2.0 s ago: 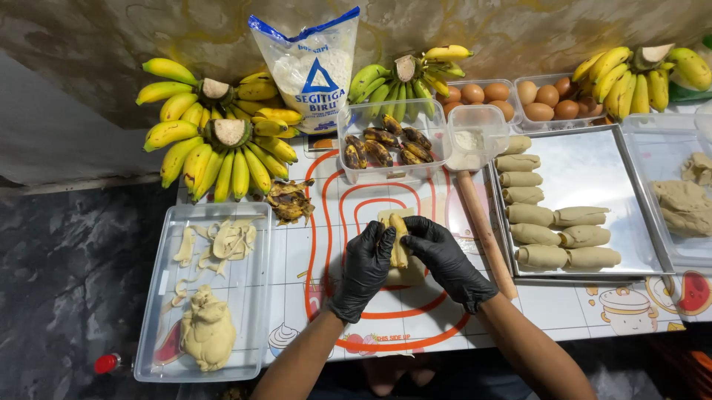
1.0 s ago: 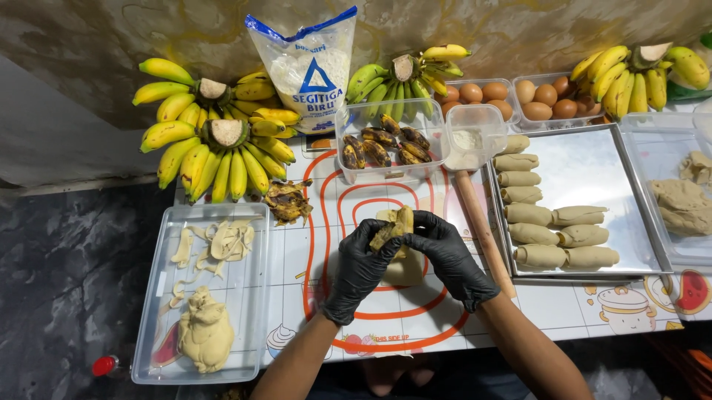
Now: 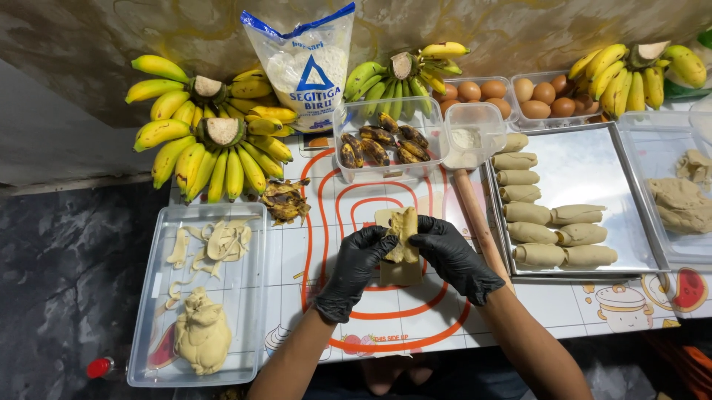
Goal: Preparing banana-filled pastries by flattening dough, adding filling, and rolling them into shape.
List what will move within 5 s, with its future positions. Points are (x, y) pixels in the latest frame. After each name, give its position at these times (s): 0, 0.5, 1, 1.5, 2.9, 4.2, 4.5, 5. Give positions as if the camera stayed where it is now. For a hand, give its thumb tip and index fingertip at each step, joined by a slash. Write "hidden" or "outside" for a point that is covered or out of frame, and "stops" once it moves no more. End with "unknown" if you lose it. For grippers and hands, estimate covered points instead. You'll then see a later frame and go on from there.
small peeled banana: (409, 227) (408, 224) (403, 229) (423, 216) (422, 207) (412, 203) stops
banana peel: (395, 236) (393, 234) (385, 238) (367, 227) (285, 201) stops
left hand: (405, 239)/(397, 238) (398, 237)/(391, 231) (393, 232)/(383, 235) (365, 213)/(358, 217) (357, 205)/(362, 193) (391, 220)/(388, 215) (387, 222)/(382, 223) (383, 225)/(382, 227)
right hand: (401, 238)/(397, 225) (403, 236)/(402, 218) (393, 247)/(395, 224) (423, 226)/(417, 203) (412, 216)/(420, 198) (397, 213)/(415, 194) (399, 216)/(416, 196) (399, 215)/(410, 199)

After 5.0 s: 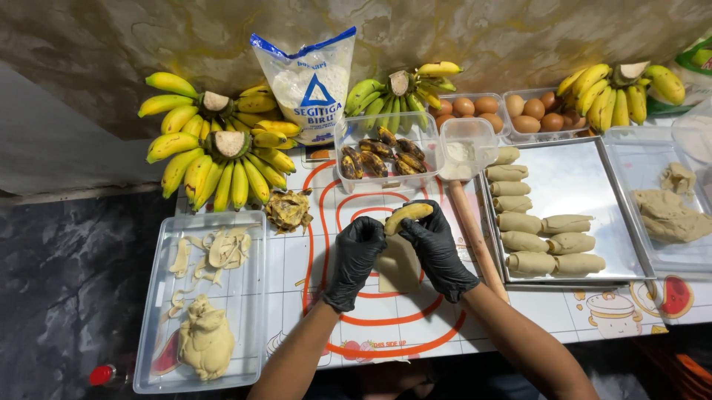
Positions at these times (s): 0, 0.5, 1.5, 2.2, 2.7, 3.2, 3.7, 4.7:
small peeled banana: (407, 213) (411, 211) (419, 204) (413, 201) (404, 213) (401, 216) (399, 217) (391, 277)
left hand: (381, 230)/(380, 231) (375, 227)/(377, 220) (347, 203)/(346, 204) (294, 202)/(292, 200) (327, 199)/(327, 192) (367, 212)/(366, 204) (342, 207)/(348, 194) (372, 258)/(373, 248)
right hand: (396, 220)/(406, 205) (405, 213)/(413, 201) (413, 203)/(423, 198) (411, 207)/(421, 195) (411, 218)/(402, 198) (408, 218)/(399, 200) (396, 223)/(391, 207) (402, 284)/(394, 270)

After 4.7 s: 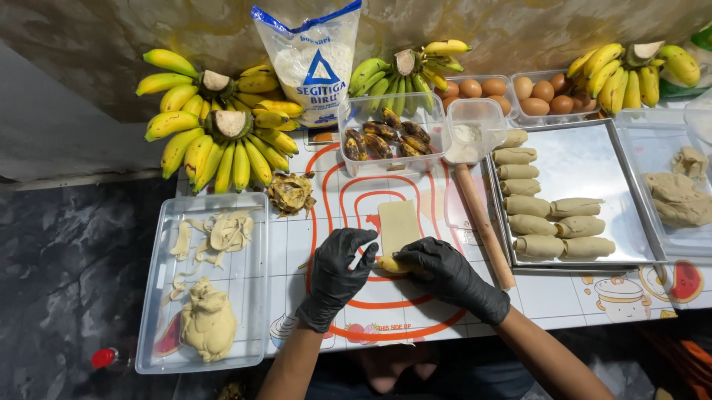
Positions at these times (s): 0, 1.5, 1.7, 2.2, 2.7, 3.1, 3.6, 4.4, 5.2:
small peeled banana: (395, 264) (403, 261) (403, 260) (402, 255) (401, 254) (400, 256) (399, 263) (409, 258) (410, 260)
left hand: (376, 245)/(378, 234) (396, 274)/(390, 255) (387, 277)/(386, 273) (380, 271)/(377, 282) (388, 267)/(381, 269) (388, 266)/(382, 260) (394, 274)/(399, 254) (401, 271)/(411, 245) (409, 273)/(415, 250)
right hand: (407, 272)/(399, 258) (411, 271)/(407, 251) (410, 270)/(407, 251) (410, 264)/(407, 245) (410, 265)/(404, 243) (406, 270)/(405, 250) (404, 276)/(404, 257) (427, 279)/(433, 272) (426, 265)/(429, 261)

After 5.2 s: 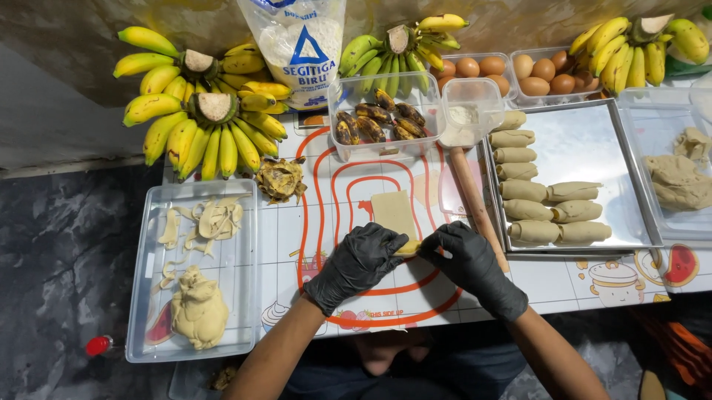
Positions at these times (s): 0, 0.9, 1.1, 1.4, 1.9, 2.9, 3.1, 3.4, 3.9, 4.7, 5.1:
small peeled banana: (405, 247) (395, 221) (393, 215) (389, 205) (383, 204) (390, 211) (391, 213) (392, 213) (399, 234) hidden hidden
flat rectangular dough sheet: (394, 220) (393, 222) (393, 221) (390, 210) (383, 219) (387, 221) (388, 224) (387, 224) (389, 233) (387, 225) (390, 222)
left hand: (404, 260)/(410, 236) (394, 257)/(397, 238) (384, 244)/(385, 217) (386, 219)/(380, 196) (386, 213)/(380, 210) (370, 204)/(373, 206) (377, 207)/(378, 206) (374, 206)/(376, 204) (376, 209)/(372, 203) (381, 207)/(382, 208) (384, 210)/(382, 209)
right hand: (421, 252)/(424, 247) (402, 268)/(406, 239) (400, 260)/(404, 244) (397, 218)/(399, 193) (392, 210)/(393, 196) (397, 213)/(392, 178) (402, 216)/(389, 191) (391, 222)/(386, 191) (400, 217)/(387, 193) (384, 230)/(386, 203) (394, 222)/(391, 202)

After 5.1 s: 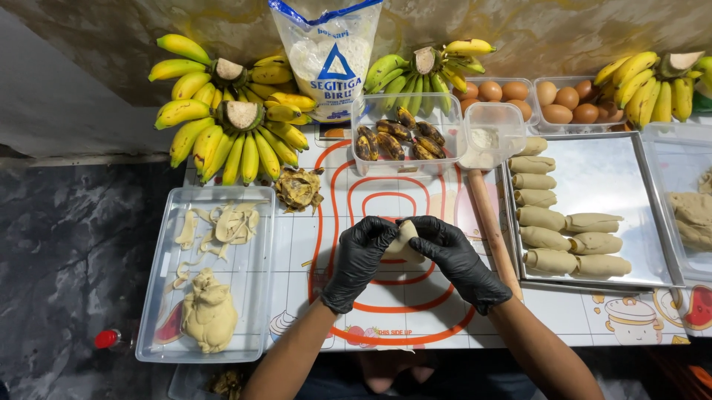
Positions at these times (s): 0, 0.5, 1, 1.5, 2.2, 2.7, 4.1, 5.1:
flat rectangular dough sheet: (404, 240) (408, 240) (401, 249) (404, 240) (406, 234) (406, 235) (412, 227) (410, 229)
right hand: (409, 240)/(406, 220) (414, 230)/(410, 214) (411, 240)/(405, 225) (406, 237)/(407, 215) (413, 229)/(416, 212) (411, 236)/(417, 209) (431, 219)/(425, 200) (424, 224)/(420, 205)

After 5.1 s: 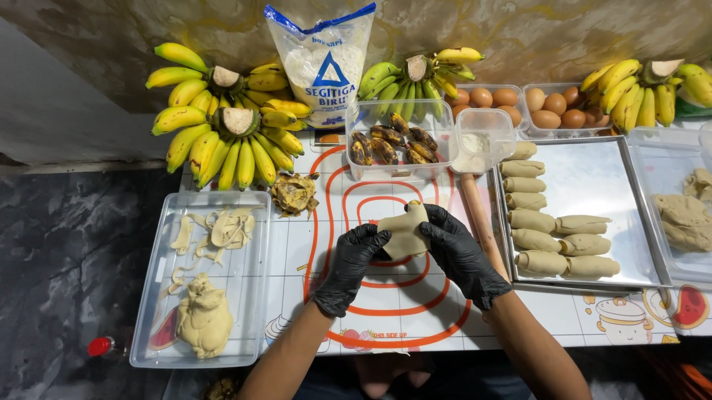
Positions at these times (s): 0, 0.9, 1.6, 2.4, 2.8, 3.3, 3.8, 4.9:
flat rectangular dough sheet: (405, 231) (411, 229) (413, 226) (407, 234) (410, 235) (405, 231) (393, 233) (360, 212)
left hand: (389, 234)/(387, 232) (390, 236)/(387, 232) (402, 250)/(398, 243) (397, 241)/(392, 238) (401, 242)/(396, 239) (401, 243)/(395, 240) (394, 236)/(390, 226) (357, 207)/(360, 206)
right hand: (419, 226)/(415, 207) (417, 237)/(421, 204) (418, 230)/(424, 201) (413, 239)/(408, 209) (412, 242)/(412, 211) (415, 232)/(405, 214) (406, 241)/(405, 220) (395, 256)/(385, 244)

